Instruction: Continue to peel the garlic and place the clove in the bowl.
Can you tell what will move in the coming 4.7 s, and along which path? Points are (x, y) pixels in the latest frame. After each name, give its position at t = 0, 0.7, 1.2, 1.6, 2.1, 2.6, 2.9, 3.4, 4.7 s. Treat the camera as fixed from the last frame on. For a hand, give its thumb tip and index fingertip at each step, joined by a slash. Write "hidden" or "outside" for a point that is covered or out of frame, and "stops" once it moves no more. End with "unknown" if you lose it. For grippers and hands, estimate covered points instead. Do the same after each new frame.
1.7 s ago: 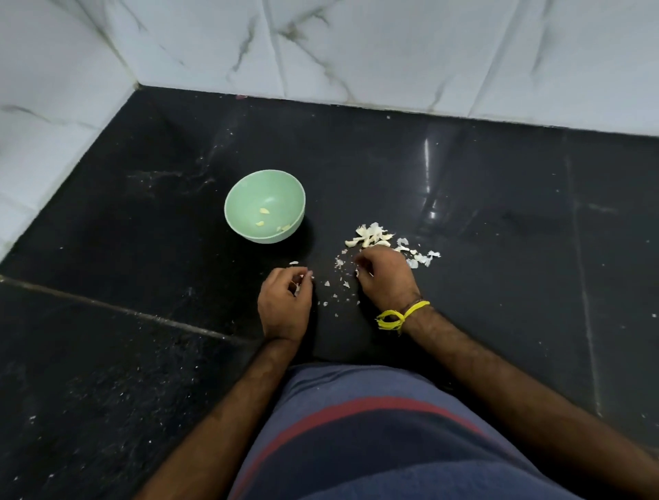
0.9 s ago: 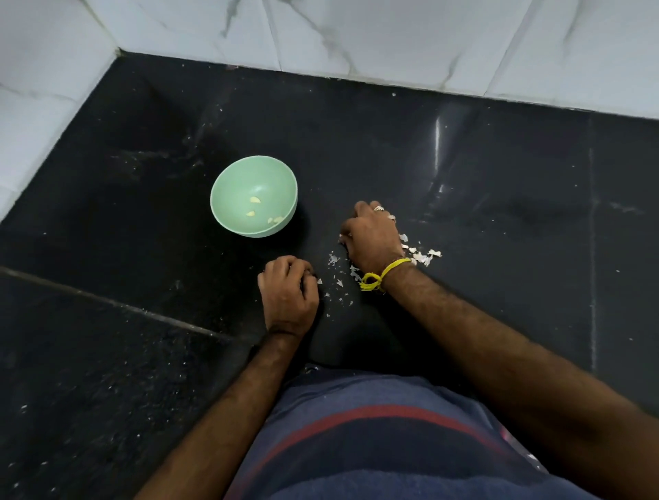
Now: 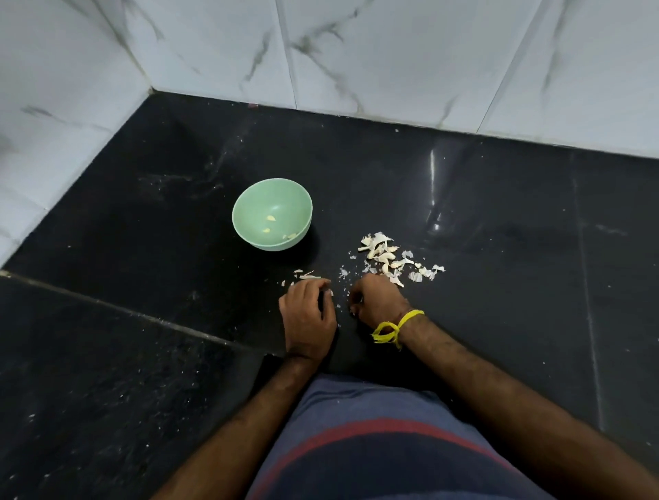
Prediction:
small garlic clove: hidden hidden hidden hidden hidden hidden hidden (359, 274) (331, 274)
left hand: (325, 292)/(326, 285) (328, 296)/(329, 288) (328, 296)/(329, 288) (327, 298)/(329, 289) (331, 297)/(333, 289) (337, 303)/(333, 290) (338, 293)/(339, 275) (355, 281)/(357, 272) (322, 270)/(327, 274)
right hand: (356, 307)/(349, 307) (351, 297)/(350, 299) (351, 300)/(355, 290) (345, 299)/(350, 288) (356, 297)/(359, 293) (344, 290)/(350, 283) (355, 295)/(361, 294) (360, 275)/(361, 275) (336, 277)/(337, 270)

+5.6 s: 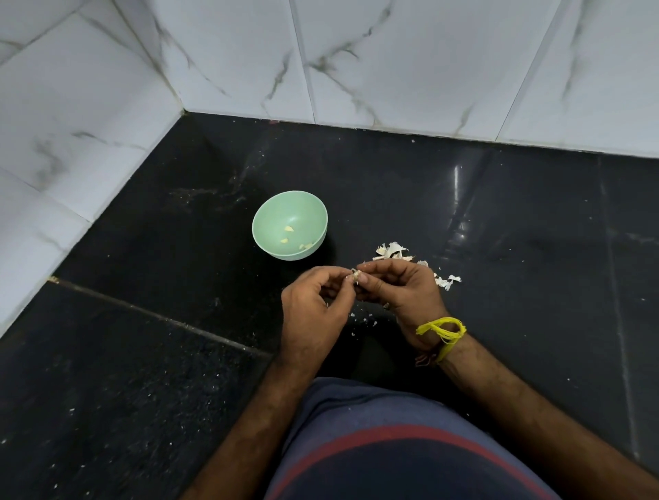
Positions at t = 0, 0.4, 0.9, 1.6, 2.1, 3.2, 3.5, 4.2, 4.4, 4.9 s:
small garlic clove: (355, 275) (352, 282) (353, 285) (350, 285) (349, 282) (353, 286) (364, 284) (357, 279) (346, 271) (295, 241)
left hand: (347, 279)/(351, 274) (343, 286)/(347, 280) (349, 285)/(356, 281) (351, 285)/(354, 285) (347, 284)/(348, 281) (343, 283)/(340, 280) (338, 283)/(335, 278) (333, 286)/(329, 295) (332, 288)/(330, 293) (326, 288)/(326, 283)
right hand: (359, 281)/(358, 271) (354, 285)/(354, 274) (360, 284)/(359, 271) (355, 286)/(355, 275) (353, 286)/(353, 269) (353, 289)/(359, 271) (361, 287)/(365, 272) (349, 281)/(353, 271) (337, 268)/(339, 260) (302, 215)/(297, 212)

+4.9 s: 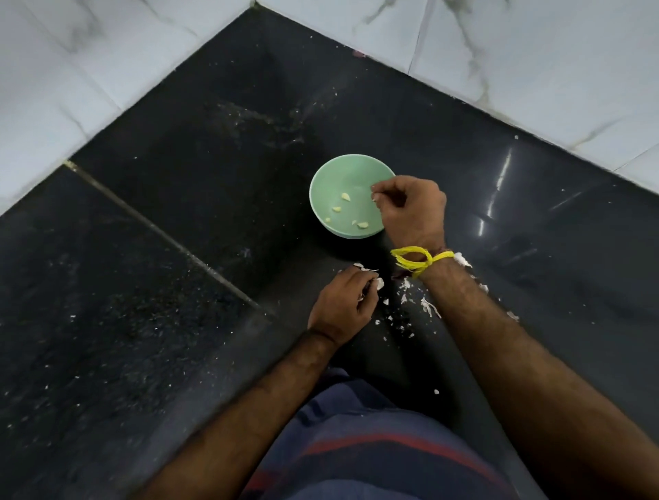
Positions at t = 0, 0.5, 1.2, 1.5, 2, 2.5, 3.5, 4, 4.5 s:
plump garlic clove: hidden hidden hidden hidden (436, 294) (432, 302) hidden hidden (421, 311)
left hand: (372, 281)/(373, 274) (371, 287)/(372, 289) (399, 290)/(397, 288) (399, 291)/(391, 292) (398, 288)/(396, 290) (402, 291)/(395, 292) (386, 296)/(391, 285) (392, 306)/(394, 292) (414, 316)/(422, 303)
right hand: (379, 195)/(374, 189) (434, 255)/(432, 248) (473, 297)/(470, 301) (452, 287)/(465, 294) (439, 295)/(443, 281) (421, 306)/(434, 306) (412, 314)/(412, 302) (404, 319)/(402, 322) (424, 311)/(425, 307)

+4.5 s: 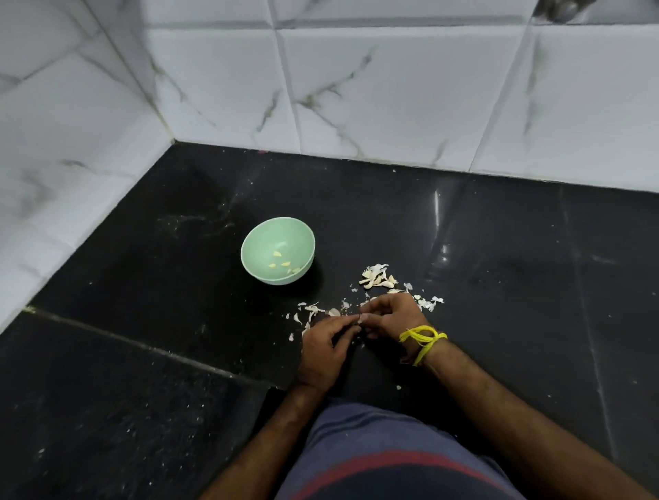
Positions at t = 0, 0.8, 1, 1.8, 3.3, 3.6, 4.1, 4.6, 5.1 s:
plump garlic clove: (359, 320) (361, 315) (358, 304) (347, 307) (358, 301) (358, 305) (356, 314) (355, 318) (352, 318)
left hand: (355, 326)/(356, 313) (355, 321)/(359, 327) (344, 310)/(348, 315) (342, 305)/(342, 312) (352, 307)/(356, 306) (351, 312)/(360, 310) (353, 320)/(364, 325) (350, 326)/(360, 331) (349, 322)/(350, 323)
right hand: (363, 319)/(363, 316) (359, 315)/(359, 321) (362, 309)/(357, 305) (347, 310)/(343, 301) (359, 302)/(360, 301) (359, 307)/(358, 305) (357, 313)/(353, 312) (358, 320)/(350, 318) (355, 317)/(348, 313)

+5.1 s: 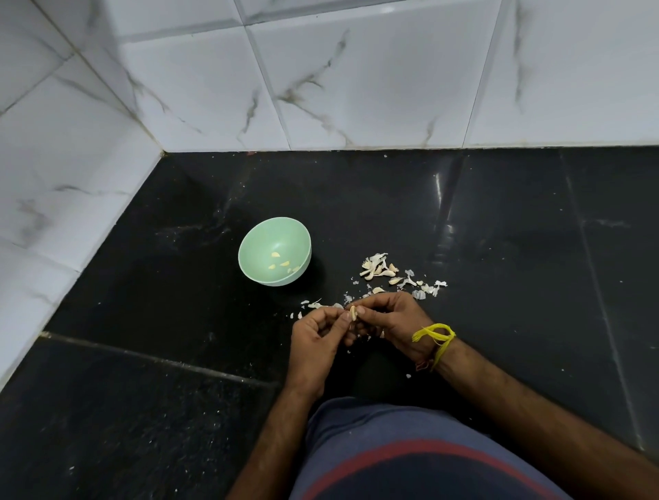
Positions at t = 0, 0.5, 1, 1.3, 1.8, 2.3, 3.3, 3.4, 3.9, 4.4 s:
left hand: (350, 317)/(351, 318) (344, 312)/(346, 315) (350, 314)/(351, 308) (347, 317)/(347, 310) (344, 313)/(345, 303) (351, 310)/(353, 305) (352, 313)/(356, 307) (351, 311)/(356, 307) (359, 307)/(368, 304) (354, 309)/(352, 303)
right hand: (355, 312)/(348, 308) (347, 317)/(346, 310) (349, 321)/(352, 311) (350, 326)/(354, 314) (355, 318)/(356, 305) (357, 309)/(355, 299) (356, 313)/(357, 309) (356, 312)/(358, 308) (363, 305)/(360, 303) (358, 307)/(354, 303)

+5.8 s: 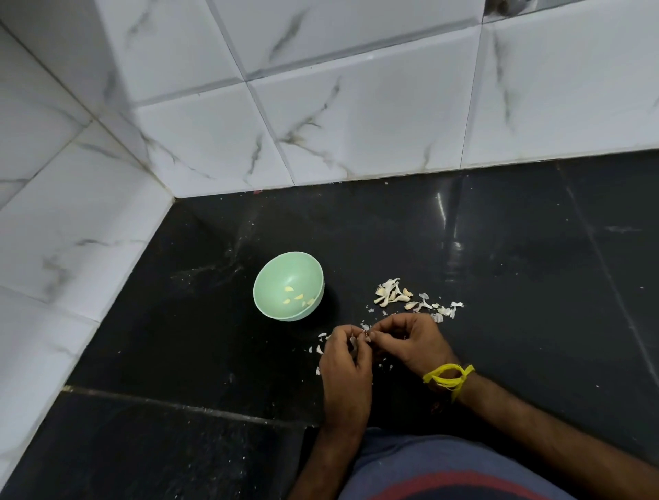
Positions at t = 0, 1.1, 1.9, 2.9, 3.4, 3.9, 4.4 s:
plump garlic clove: (367, 335) (373, 329) (308, 282) (304, 293) stops
unpeeled garlic clove: hidden (398, 300) (398, 300) (398, 300) (398, 300) (390, 301) (381, 301)
left hand: (360, 337)/(363, 336) (346, 343)/(351, 336) (332, 345)/(331, 332) (336, 342)/(336, 342) (363, 341)/(359, 346) (354, 341)/(352, 336) (355, 341)/(352, 336)
right hand: (369, 335)/(369, 334) (374, 338)/(368, 329) (312, 285)/(295, 286) (354, 330)/(352, 328) (409, 304)/(407, 302) (399, 291)/(404, 291) (385, 302)/(384, 298)

